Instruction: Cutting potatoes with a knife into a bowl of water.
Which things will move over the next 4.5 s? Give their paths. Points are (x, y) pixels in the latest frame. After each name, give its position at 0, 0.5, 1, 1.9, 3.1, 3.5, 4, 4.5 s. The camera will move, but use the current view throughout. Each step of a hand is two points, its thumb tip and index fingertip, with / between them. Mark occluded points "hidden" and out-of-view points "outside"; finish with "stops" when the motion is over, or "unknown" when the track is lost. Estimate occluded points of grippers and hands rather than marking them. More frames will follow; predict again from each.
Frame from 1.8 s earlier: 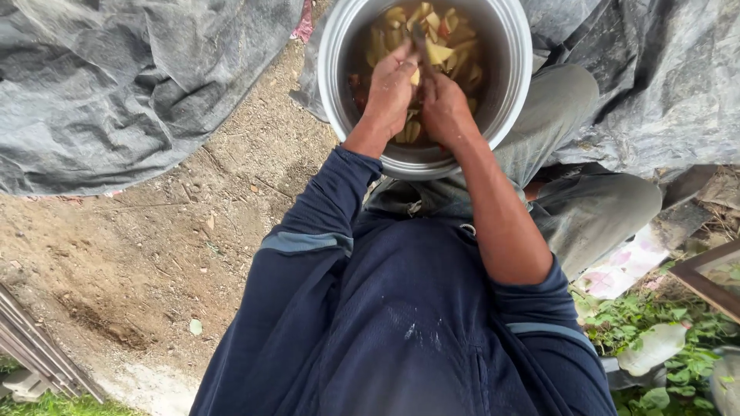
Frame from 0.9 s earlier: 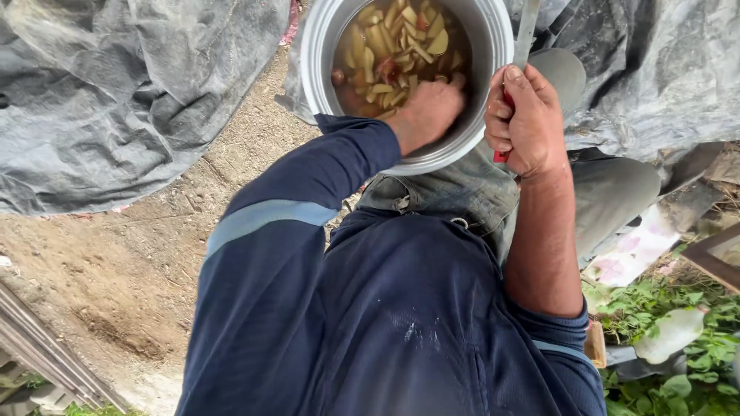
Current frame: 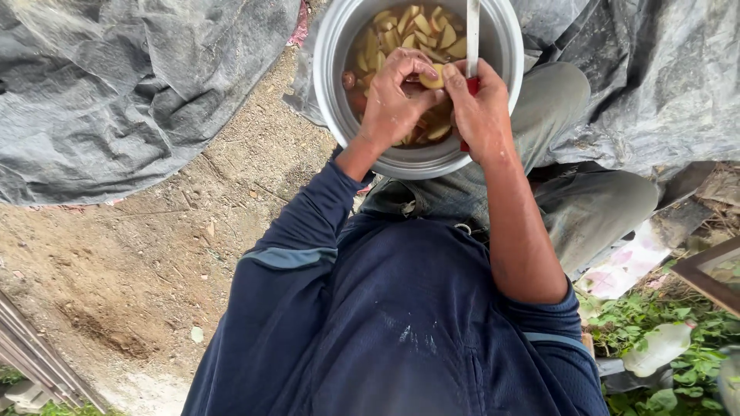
red-handled knife: (472, 67) (467, 63) (423, 68) (425, 67) (408, 70) (407, 72) (413, 75) (415, 63)
thick potato chunk: (432, 76) (425, 76) (411, 63) (404, 62) (397, 60) (398, 62) (403, 65) (401, 56)
left hand: (442, 94)/(434, 76) (424, 69)/(443, 59) (402, 39)/(421, 44) (389, 40)/(410, 43) (372, 35)/(407, 36) (375, 37)/(409, 37) (379, 38)/(404, 36) (391, 41)/(410, 40)
right hand: (450, 68)/(447, 75) (459, 71)/(454, 70) (423, 89)/(429, 89) (423, 86)/(427, 89) (413, 93)/(420, 95) (412, 101)/(417, 87) (409, 98)/(417, 85) (416, 87)/(422, 94)

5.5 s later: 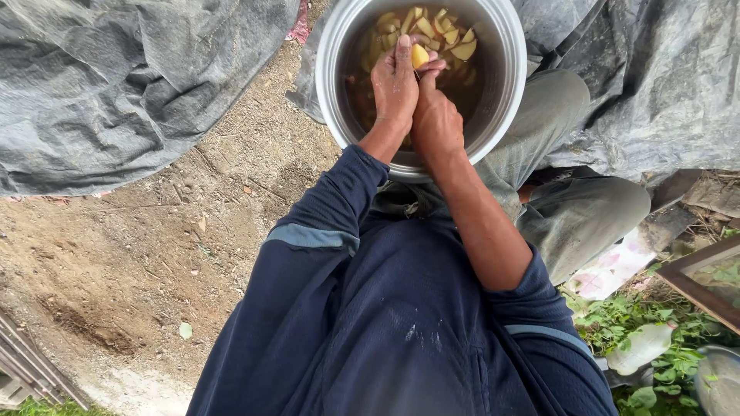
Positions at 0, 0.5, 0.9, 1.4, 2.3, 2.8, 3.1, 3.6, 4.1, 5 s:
red-handled knife: (419, 76) (410, 80) (420, 82) (459, 66) (434, 70) (425, 70) (428, 71) (424, 73) (420, 75) (430, 73)
thick potato chunk: (419, 57) (427, 50) (401, 37) (422, 50) (415, 63) (415, 61) (419, 64) (426, 65) (420, 58) (421, 59)
left hand: (401, 42)/(423, 45) (417, 46)/(425, 33) (404, 41)/(392, 14) (417, 52)/(411, 24) (405, 47)/(423, 43) (398, 43)/(423, 45) (401, 40)/(429, 47) (412, 33)/(435, 56) (406, 39)/(432, 35) (404, 31)/(437, 30)
right hand: (413, 108)/(436, 70) (416, 102)/(418, 96) (423, 99)/(429, 105) (431, 73)/(431, 71) (437, 92)/(438, 92) (427, 95)/(433, 88) (424, 106)/(435, 90) (415, 107)/(436, 73) (422, 92)/(420, 91) (426, 89)/(431, 77)

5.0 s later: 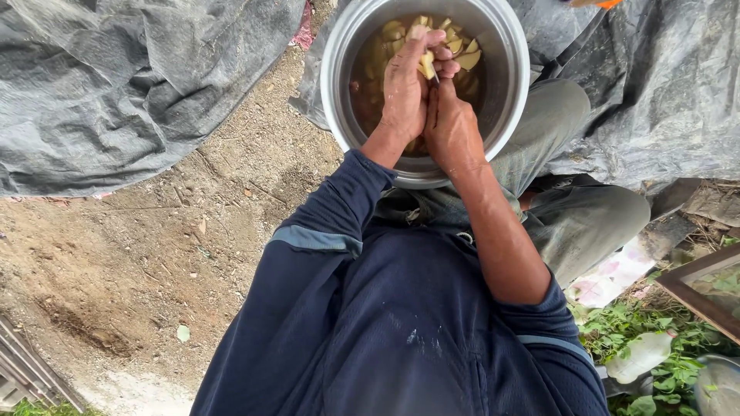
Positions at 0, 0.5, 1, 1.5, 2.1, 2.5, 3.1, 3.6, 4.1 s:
red-handled knife: (436, 79) (427, 82) (432, 71) (434, 78) (521, 77) (489, 81) (433, 79) (431, 79) (452, 65)
thick potato chunk: (427, 65) (422, 63) (424, 77) (418, 85) hidden hidden hidden hidden hidden
narrow potato wedge: hidden hidden hidden hidden hidden (440, 57) (429, 65) (425, 68) (426, 73)
left hand: (411, 36)/(443, 36) (410, 41)/(435, 43) (418, 47)/(439, 36) (419, 52)/(434, 33) (463, 79)/(473, 60) (444, 50)/(446, 51) (422, 43)/(435, 41) (417, 45)/(430, 50) (423, 58)/(419, 41)
right hand: (431, 94)/(437, 82) (423, 117)/(434, 94) (428, 102)/(447, 71) (430, 93)/(424, 104) (510, 83)/(494, 93) (482, 98)/(474, 102) (428, 107)/(439, 87) (429, 116)/(438, 92) (446, 80)/(445, 86)

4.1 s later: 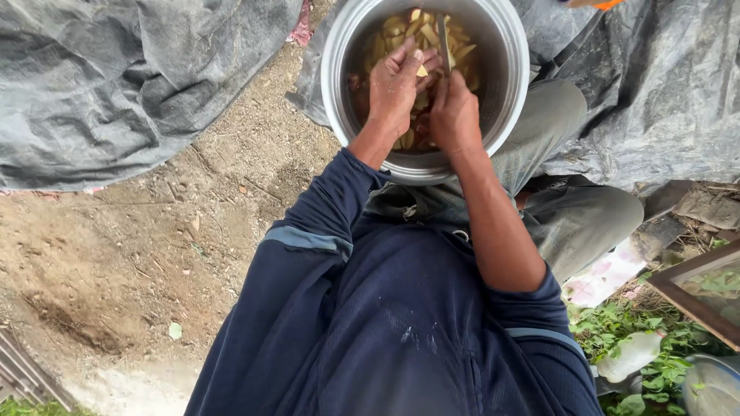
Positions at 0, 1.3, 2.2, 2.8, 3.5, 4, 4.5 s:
red-handled knife: (446, 62) (469, 54) (463, 62) (472, 70) (430, 73) (427, 72) (422, 75)
flat potato slice: hidden hidden (421, 67) (438, 72) (420, 56) (420, 64) (414, 56)
left hand: (418, 56)/(414, 39) (424, 46)/(422, 29) (417, 70)/(427, 52) (440, 73)/(451, 71) (408, 41)/(425, 47) (410, 51)/(427, 55) (398, 38)/(424, 42)
right hand: (441, 78)/(440, 84) (460, 69)/(458, 78) (456, 77)/(450, 86) (446, 79)/(444, 77) (431, 104)/(440, 97) (430, 107)/(433, 88) (425, 98)/(430, 99)

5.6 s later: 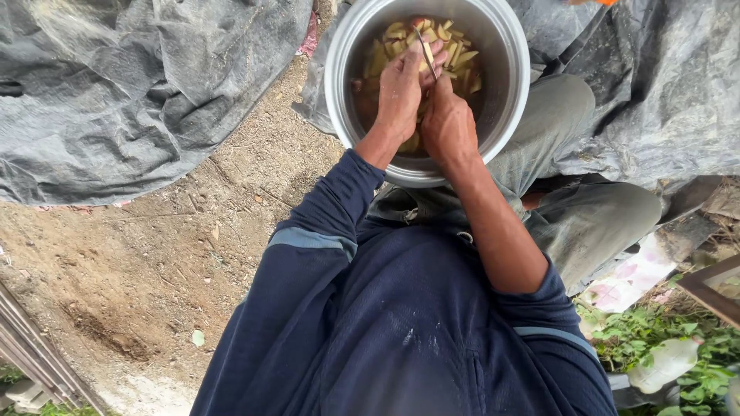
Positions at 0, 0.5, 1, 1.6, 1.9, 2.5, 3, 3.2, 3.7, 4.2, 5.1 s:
red-handled knife: (432, 69) (426, 73) (425, 81) (430, 70) (447, 78) (471, 77) (469, 77) (451, 71) (431, 67) (435, 70) (446, 68)
left hand: (415, 47)/(433, 42) (397, 34)/(433, 41) (403, 43)/(428, 49) (395, 33)/(433, 36) (424, 49)/(425, 40) (390, 80)/(405, 69) (428, 74)/(432, 69) (428, 58)/(437, 51) (403, 35)/(430, 42) (422, 37)/(440, 40) (438, 47)/(453, 55)
right hand: (433, 93)/(436, 93) (426, 93)/(431, 94) (428, 108)/(442, 78) (429, 89)/(432, 94) (444, 87)/(437, 98) (464, 82)/(456, 78) (460, 84)/(449, 84) (448, 87)/(446, 84) (431, 86)/(437, 86) (427, 94)/(445, 65) (418, 98)/(441, 76)

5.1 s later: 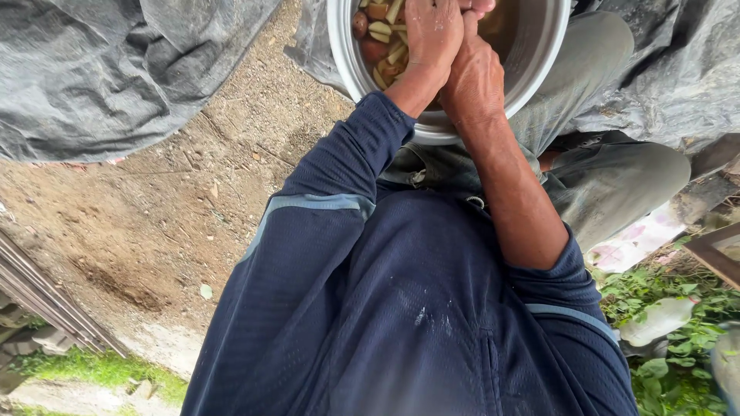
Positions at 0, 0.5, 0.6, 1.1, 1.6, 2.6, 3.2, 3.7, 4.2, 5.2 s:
red-handled knife: (469, 16) (476, 14) (481, 18) (492, 20) (502, 16) (451, 31) (443, 36) (485, 31) (459, 24) (446, 22)
rounded potato chunk: hidden hidden hidden hidden hidden (449, 14) (449, 16) (452, 23) (430, 2) (443, 12)
left hand: outside/(476, 0) (447, 12)/(440, 14) (434, 66)/(444, 52) (437, 90)/(443, 84) (430, 83)/(429, 83) outside outside outside outside outside
right hand: (435, 53)/(463, 25) (470, 24)/(467, 15) (472, 25)/(473, 31) (480, 18)/(471, 27) (489, 16)/(477, 22) (445, 63)/(466, 21) (441, 65)/(472, 21) (455, 38)/(462, 38) (454, 45)/(459, 50) (437, 63)/(463, 34)

